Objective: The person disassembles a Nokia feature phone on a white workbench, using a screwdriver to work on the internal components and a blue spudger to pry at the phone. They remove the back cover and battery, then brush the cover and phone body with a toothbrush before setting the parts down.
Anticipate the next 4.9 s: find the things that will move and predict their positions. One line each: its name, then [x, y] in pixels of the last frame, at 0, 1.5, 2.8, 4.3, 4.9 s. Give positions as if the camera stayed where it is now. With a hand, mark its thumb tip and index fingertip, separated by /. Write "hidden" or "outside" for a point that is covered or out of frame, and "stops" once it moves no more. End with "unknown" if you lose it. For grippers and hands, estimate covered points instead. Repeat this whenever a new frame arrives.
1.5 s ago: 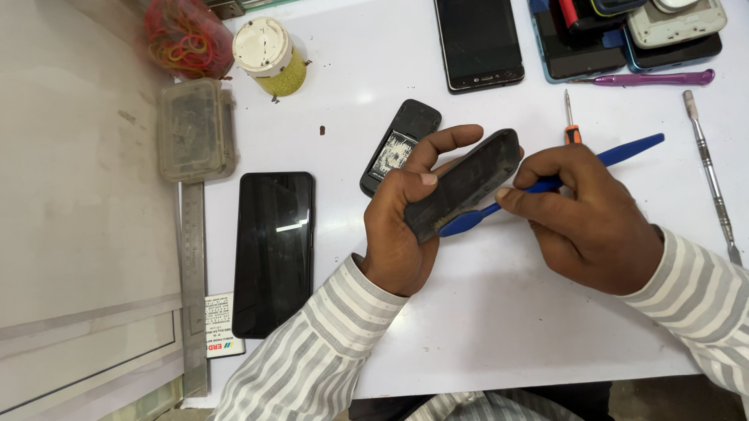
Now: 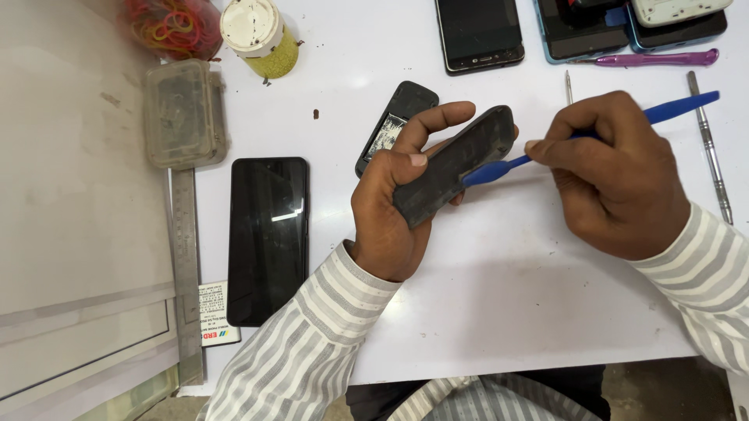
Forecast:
dark grey phone back cover: [454, 166] [447, 163] [471, 187] [463, 172] [448, 165]
blue toothbrush: [589, 138] [584, 141] [578, 145] [534, 181] [539, 179]
left hand: [412, 157]/[465, 114] [410, 158]/[454, 116] [428, 128]/[512, 134] [427, 135]/[488, 123] [421, 159]/[463, 101]
right hand: [562, 158]/[543, 153] [554, 152]/[536, 150] [546, 155]/[523, 147] [517, 200]/[500, 194] [520, 200]/[500, 192]

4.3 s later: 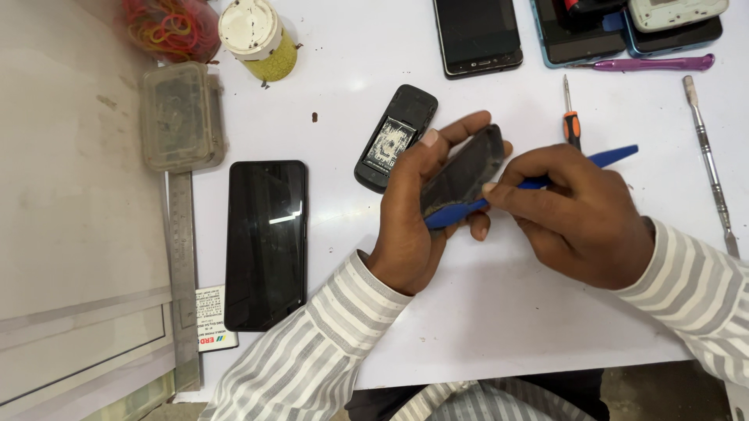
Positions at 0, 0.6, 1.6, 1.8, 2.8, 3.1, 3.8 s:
dark grey phone back cover: [462, 175] [447, 169] [442, 166] [435, 155] [459, 163] [496, 150] [504, 145]
blue toothbrush: [532, 185] [537, 182] [552, 162] [572, 144] [564, 192] [592, 176] [576, 180]
left hand: [426, 138]/[487, 127] [420, 162]/[461, 105] [415, 163]/[457, 104] [414, 146]/[432, 94] [445, 144]/[443, 132] [421, 133]/[392, 94] [413, 161]/[389, 93]
right hand: [516, 204]/[498, 197] [518, 203]/[498, 195] [532, 184]/[509, 169] [546, 152]/[543, 140] [501, 205]/[506, 196] [535, 180]/[552, 186] [525, 175]/[557, 192]

